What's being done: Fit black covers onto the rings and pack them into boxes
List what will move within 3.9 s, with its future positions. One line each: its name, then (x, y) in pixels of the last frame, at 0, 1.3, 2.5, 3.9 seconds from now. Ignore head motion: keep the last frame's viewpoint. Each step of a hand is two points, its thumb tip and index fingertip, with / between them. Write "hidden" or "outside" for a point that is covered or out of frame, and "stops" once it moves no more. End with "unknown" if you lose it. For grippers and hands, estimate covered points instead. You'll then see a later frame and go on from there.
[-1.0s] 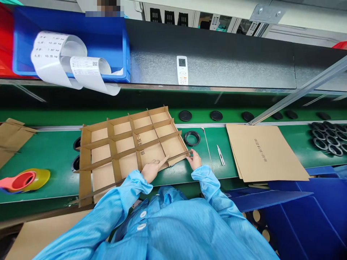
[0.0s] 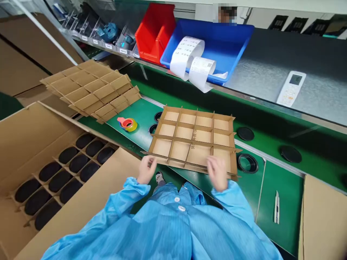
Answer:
left hand: (156, 159)/(155, 158) (187, 168)/(189, 169) (173, 168)/(173, 167) (150, 155)/(150, 156)
right hand: (208, 163)/(205, 159) (197, 164)/(193, 163) (185, 163)/(183, 156) (160, 155)/(151, 150)

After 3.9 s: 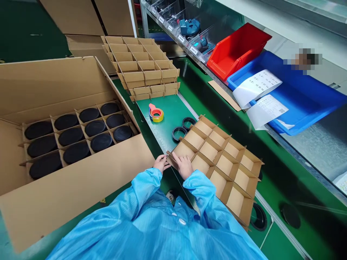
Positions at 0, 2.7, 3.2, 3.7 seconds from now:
cardboard divider grid with base sheet: (220, 165) (180, 152) (201, 175) (210, 177)
left hand: (168, 157)/(167, 157) (87, 188)/(103, 168) (158, 166)/(161, 160) (165, 170)/(166, 166)

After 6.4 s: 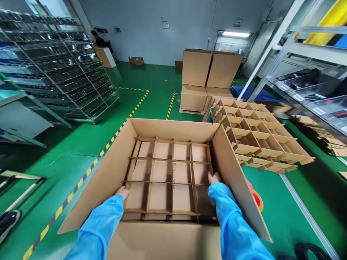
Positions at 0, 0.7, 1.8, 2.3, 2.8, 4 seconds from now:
cardboard divider grid with base sheet: (169, 179) (170, 180) hidden (216, 226) stops
left hand: (131, 186)/(129, 184) (159, 168)/(157, 160) unknown
right hand: (209, 172)/(213, 172) (196, 169)/(198, 160) outside unknown

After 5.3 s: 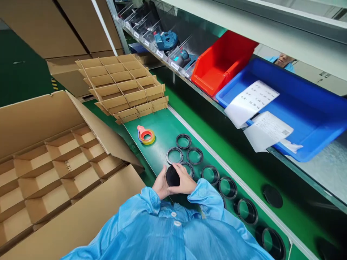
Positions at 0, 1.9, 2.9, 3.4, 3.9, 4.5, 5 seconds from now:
black louvered round cover: (173, 176) (173, 157) stops
black louvered round cover: (273, 196) (241, 167) (175, 192) (176, 193) (176, 193) (175, 192) (179, 192)
left hand: (168, 164)/(177, 168) (177, 179)/(177, 175) (159, 190)/(184, 185) (160, 194)/(186, 194) (160, 192)/(185, 194) (160, 189)/(186, 192) (168, 190)/(191, 193)
right hand: (170, 189)/(174, 162) (247, 171)/(244, 179) (190, 202)/(180, 194) (203, 203)/(186, 197) (201, 204)/(185, 198) (202, 203)/(185, 196) (205, 206)/(189, 197)

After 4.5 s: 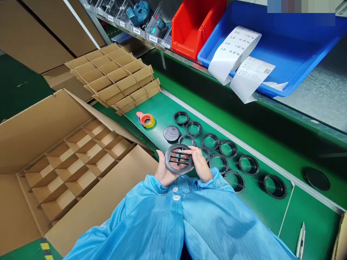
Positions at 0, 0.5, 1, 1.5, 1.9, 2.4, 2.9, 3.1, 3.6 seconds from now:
black louvered round cover: (179, 159) (184, 159) (204, 168) (224, 176) (226, 177) (226, 166) (220, 159) (223, 163) (209, 177)
left hand: (159, 150)/(182, 149) (166, 149)/(187, 149) (191, 152)/(211, 160) (215, 156)/(230, 169) (222, 153)/(234, 173) (215, 164)/(216, 160) (219, 156)/(221, 157) (221, 160)/(221, 158) (216, 176)/(210, 172)
right hand: (195, 152)/(182, 153) (198, 155)/(186, 153) (215, 169)/(208, 164) (226, 185)/(229, 169) (226, 180)/(231, 168) (229, 169)/(234, 164) (227, 171)/(235, 162) (229, 175)/(231, 164) (219, 185)/(213, 175)

